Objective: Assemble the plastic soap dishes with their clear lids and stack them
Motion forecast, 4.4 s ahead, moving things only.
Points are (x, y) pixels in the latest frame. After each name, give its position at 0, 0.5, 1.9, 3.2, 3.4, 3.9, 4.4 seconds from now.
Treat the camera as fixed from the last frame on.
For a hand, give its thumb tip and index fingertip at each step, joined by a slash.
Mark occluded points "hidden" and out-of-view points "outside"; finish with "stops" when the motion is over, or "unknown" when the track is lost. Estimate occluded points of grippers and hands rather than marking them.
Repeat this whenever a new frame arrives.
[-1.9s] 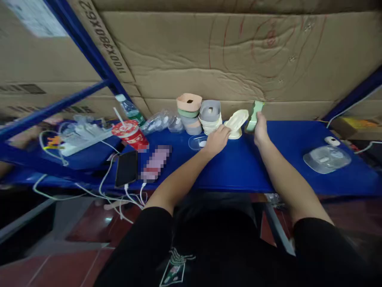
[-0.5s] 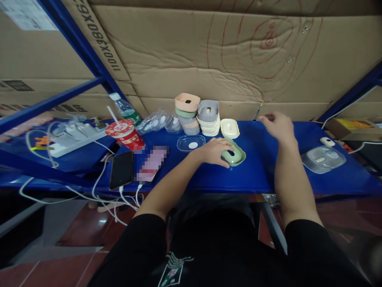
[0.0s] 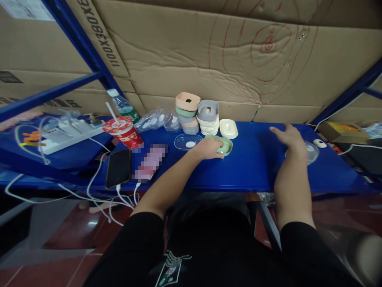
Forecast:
gray slotted soap dish tray: (312, 154) (257, 133) (256, 133) (245, 115) (242, 118) (224, 133) (218, 141)
cream soap dish base: hidden hidden hidden (219, 118) (209, 103) (209, 87) (229, 104)
clear plastic lid: (312, 149) (256, 129) (184, 140) stops
left hand: (222, 156)/(221, 151) (221, 151)/(218, 143) (179, 131)/(176, 134) (223, 132)/(219, 134) (214, 125)/(211, 124) (208, 120)/(208, 116) (215, 124)/(217, 124)
right hand: (270, 128)/(280, 126) (251, 134)/(259, 125) (250, 136)/(259, 126) (260, 116)/(244, 113) (257, 114)/(242, 116) (233, 124)/(233, 133) (244, 118)/(237, 119)

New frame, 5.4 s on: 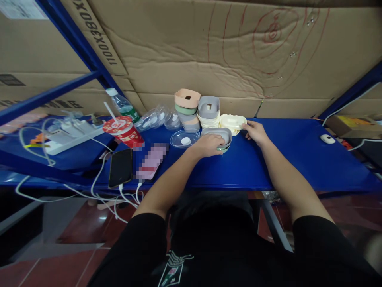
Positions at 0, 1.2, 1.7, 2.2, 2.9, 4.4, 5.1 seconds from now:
green slotted soap dish tray: (222, 151) (257, 162) (269, 147) (268, 141) (266, 130) stops
gray slotted soap dish tray: (220, 138) (257, 152) (270, 138) (273, 136) (273, 136) (242, 128) (230, 152)
cream soap dish base: (233, 121) (234, 123) (234, 123) (234, 125) (227, 155) (230, 158) (230, 158)
left hand: (221, 153)/(220, 150) (239, 162)/(239, 153) (230, 146)/(230, 134) (229, 148)/(230, 136) (231, 155)/(230, 137) (232, 151)/(239, 128) (230, 166)/(227, 141)
right hand: (240, 123)/(241, 123) (240, 151)/(241, 128) (257, 124)/(265, 112) (241, 134)/(236, 131) (229, 143)/(228, 145) unknown

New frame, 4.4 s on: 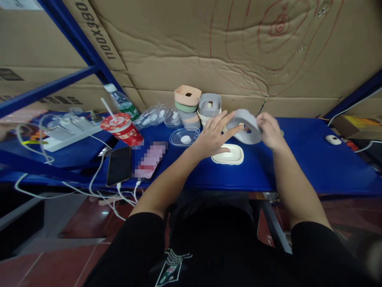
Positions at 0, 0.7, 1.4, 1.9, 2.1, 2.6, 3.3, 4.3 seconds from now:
gray slotted soap dish tray: (244, 127) (231, 151) stops
clear plastic lid: (184, 137) (184, 137) (177, 134) (180, 131) (211, 123) (231, 133) (230, 147) (232, 148)
left hand: (233, 151)/(240, 127) (231, 166)/(228, 140) (208, 138)/(201, 131) (203, 132)/(202, 127) (212, 126)/(209, 120) (222, 133)/(221, 127) (221, 147)/(218, 147) (224, 150)/(217, 151)

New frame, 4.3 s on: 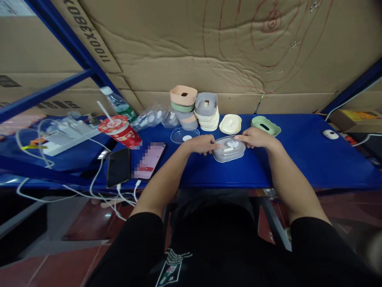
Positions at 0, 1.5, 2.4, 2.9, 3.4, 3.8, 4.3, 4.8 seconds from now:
green slotted soap dish tray: (266, 126) (266, 126) (268, 108) (269, 93) (235, 138) (233, 144) (231, 145) (212, 102)
gray slotted soap dish tray: (229, 150) (249, 122) (251, 120) stops
cream soap dish base: (230, 124) (230, 124) (230, 124) (230, 124) (230, 124) (230, 124) (230, 124) (233, 113)
clear plastic lid: (229, 146) (249, 118) (252, 115) stops
left hand: (222, 149)/(215, 150) (235, 154)/(231, 150) (224, 143)/(216, 135) (229, 147)/(224, 138) (227, 153)/(224, 123) (227, 157)/(228, 131) (224, 157)/(229, 133) (219, 125)/(195, 95)
right hand: (231, 137)/(244, 144) (252, 128)/(251, 117) unknown

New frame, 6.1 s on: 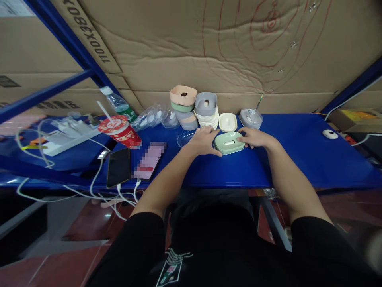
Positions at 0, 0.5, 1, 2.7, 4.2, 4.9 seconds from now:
green slotted soap dish tray: (229, 143) (227, 146) (227, 146) (254, 115) stops
clear plastic lid: (187, 140) (207, 132) (228, 122) (255, 110) stops
cream soap dish base: (228, 122) (228, 122) (228, 122) (228, 122) (227, 134) (219, 142)
left hand: (222, 155)/(219, 132) (210, 134)/(211, 133) (230, 143)/(224, 115) (230, 154)/(225, 126) (226, 148)/(223, 135) (213, 125)/(211, 117)
right hand: (234, 140)/(236, 136) (231, 135)/(231, 126) (233, 123)/(235, 127) (252, 124)/(259, 104) (228, 145)/(230, 142) (232, 149)/(224, 151)

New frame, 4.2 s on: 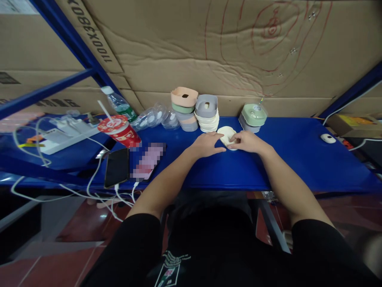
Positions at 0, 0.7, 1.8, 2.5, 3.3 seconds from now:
cream soap dish base: (227, 136) (219, 144) (224, 149) (223, 155) (223, 155)
gray slotted soap dish tray: (207, 105) (207, 105) (209, 106) (225, 142) (223, 146)
left hand: (226, 150)/(223, 137) (214, 128)/(212, 119) (208, 121)/(206, 112) (214, 137)/(210, 136) (177, 125)/(174, 120)
right hand: (227, 147)/(229, 144) (231, 152)/(224, 153) (225, 136)/(225, 137) (231, 133)/(236, 140) (226, 139)/(229, 138)

